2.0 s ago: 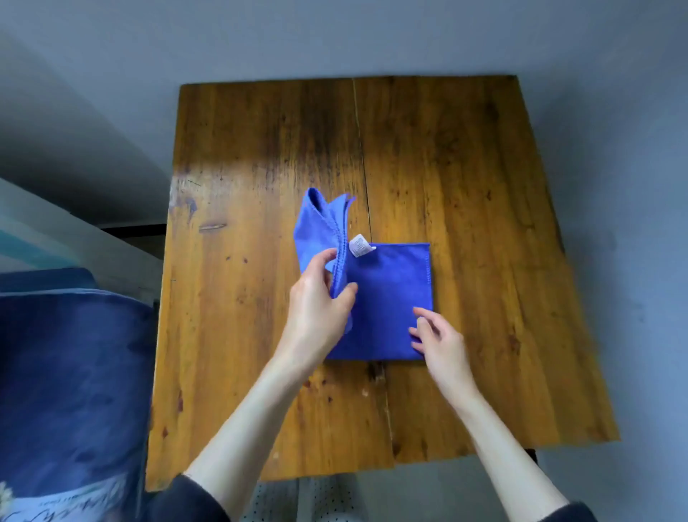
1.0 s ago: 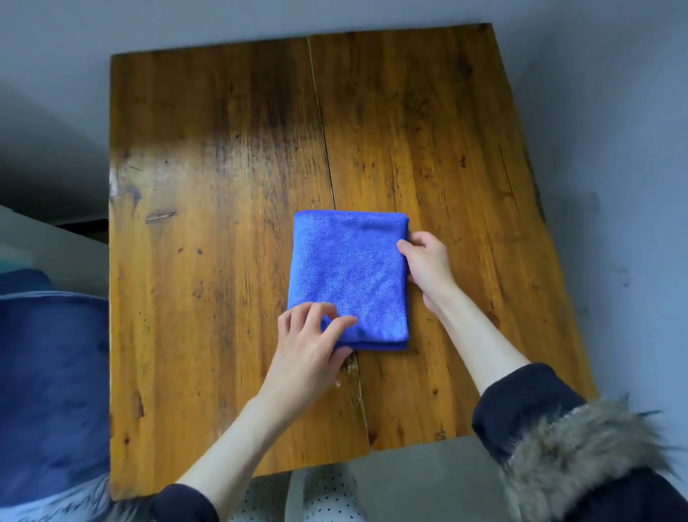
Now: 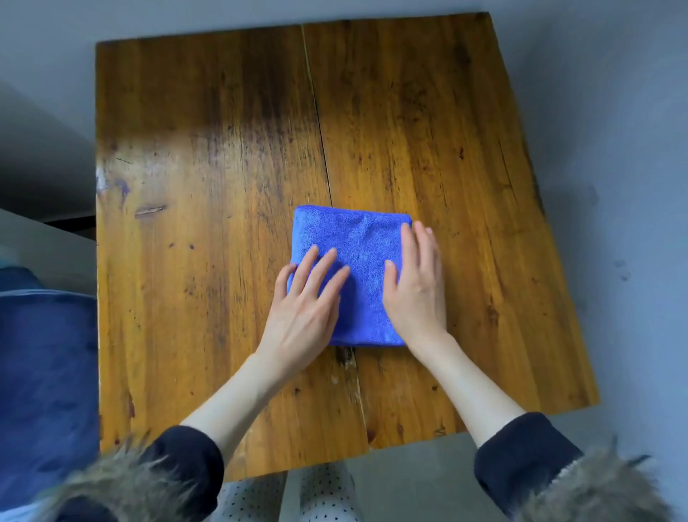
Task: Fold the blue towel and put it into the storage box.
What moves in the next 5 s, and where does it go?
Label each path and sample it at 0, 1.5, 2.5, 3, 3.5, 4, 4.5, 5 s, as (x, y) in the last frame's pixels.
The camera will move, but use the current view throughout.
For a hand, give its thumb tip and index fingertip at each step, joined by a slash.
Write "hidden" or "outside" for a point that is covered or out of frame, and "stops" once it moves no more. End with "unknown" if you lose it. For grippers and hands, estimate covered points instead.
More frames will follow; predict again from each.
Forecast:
blue towel: (353, 276) (347, 275) (206, 362) outside outside outside outside outside
left hand: (331, 293)/(338, 271) (276, 259)/(284, 241) (157, 387)/(153, 343) outside outside outside outside outside
right hand: (392, 259)/(407, 226) (390, 261)/(397, 271) (268, 338)/(264, 316) outside outside outside outside outside

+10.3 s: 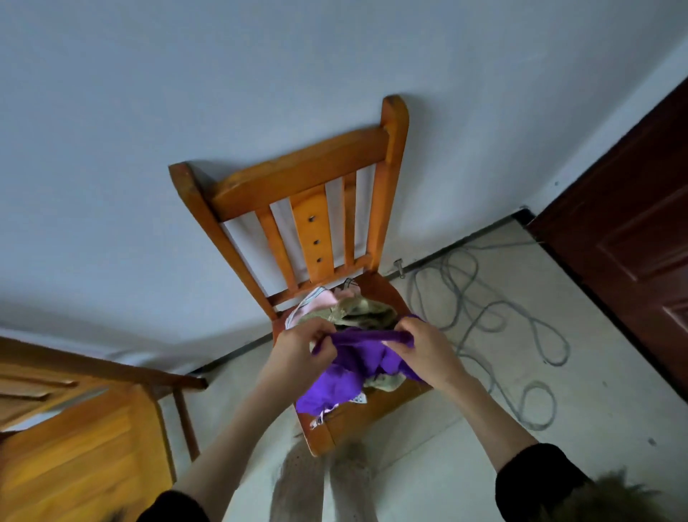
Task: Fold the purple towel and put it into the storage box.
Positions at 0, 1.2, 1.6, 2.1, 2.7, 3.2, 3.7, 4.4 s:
purple towel: (353, 366) hidden hidden hidden hidden hidden hidden outside

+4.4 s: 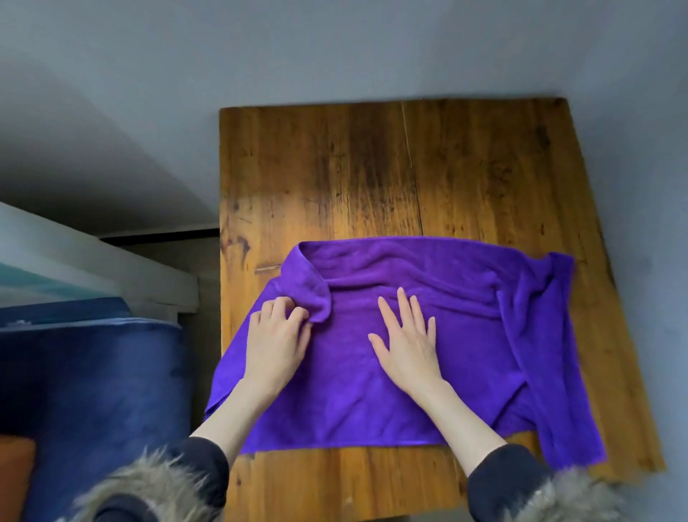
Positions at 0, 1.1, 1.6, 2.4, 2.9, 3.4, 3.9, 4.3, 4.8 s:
purple towel: (403, 347) (384, 338) (384, 338) (396, 340) (415, 333) (434, 346) (392, 336) (400, 338) (422, 341)
left hand: (306, 328)/(301, 319) (281, 264)/(279, 233) (333, 347)/(334, 318) (485, 349)/(481, 318) (487, 349)/(482, 317) (502, 352)/(507, 352) (530, 374)/(509, 369) (548, 372)/(535, 376) (576, 383)/(579, 390)
right hand: (373, 332)/(383, 294) (317, 265)/(330, 230) (386, 349)/(395, 314) (561, 353)/(570, 350) (628, 333)/(633, 337) (557, 345)/(568, 349) (571, 255)/(566, 269) (603, 270)/(599, 272) (646, 249)/(650, 252)

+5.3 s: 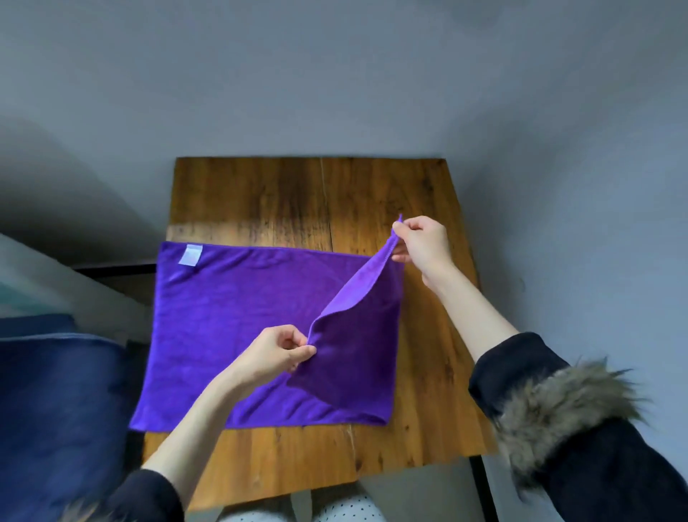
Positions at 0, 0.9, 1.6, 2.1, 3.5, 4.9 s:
purple towel: (282, 328) (218, 336) (265, 327) (316, 369) (323, 379) (322, 372)
left hand: (315, 349)/(304, 353) (120, 382)/(121, 370) (240, 382)/(232, 349) (286, 358)/(284, 349) (241, 303)/(240, 305) (240, 285)/(242, 278)
right hand: (396, 224)/(394, 228) (215, 254)/(221, 251) (298, 319)/(306, 286) (359, 398)/(377, 383) (359, 295)/(372, 296) (380, 276)/(383, 276)

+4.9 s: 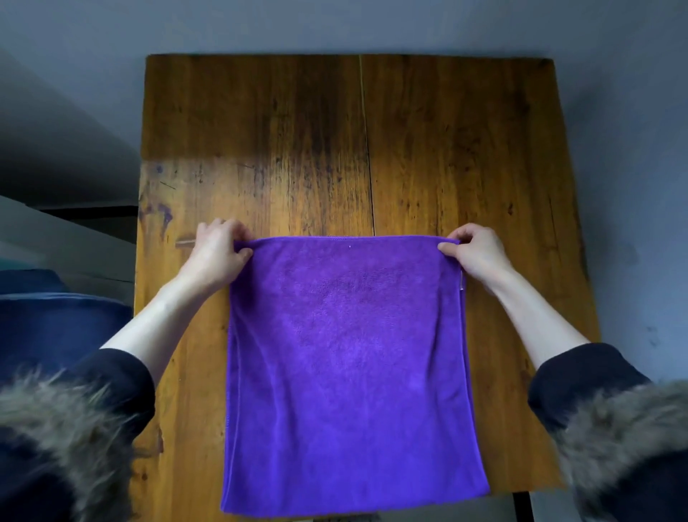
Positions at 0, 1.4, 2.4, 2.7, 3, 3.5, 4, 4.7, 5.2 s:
purple towel: (353, 371) hidden hidden (131, 103) outside (287, 290) (309, 355) (310, 332) (310, 332)

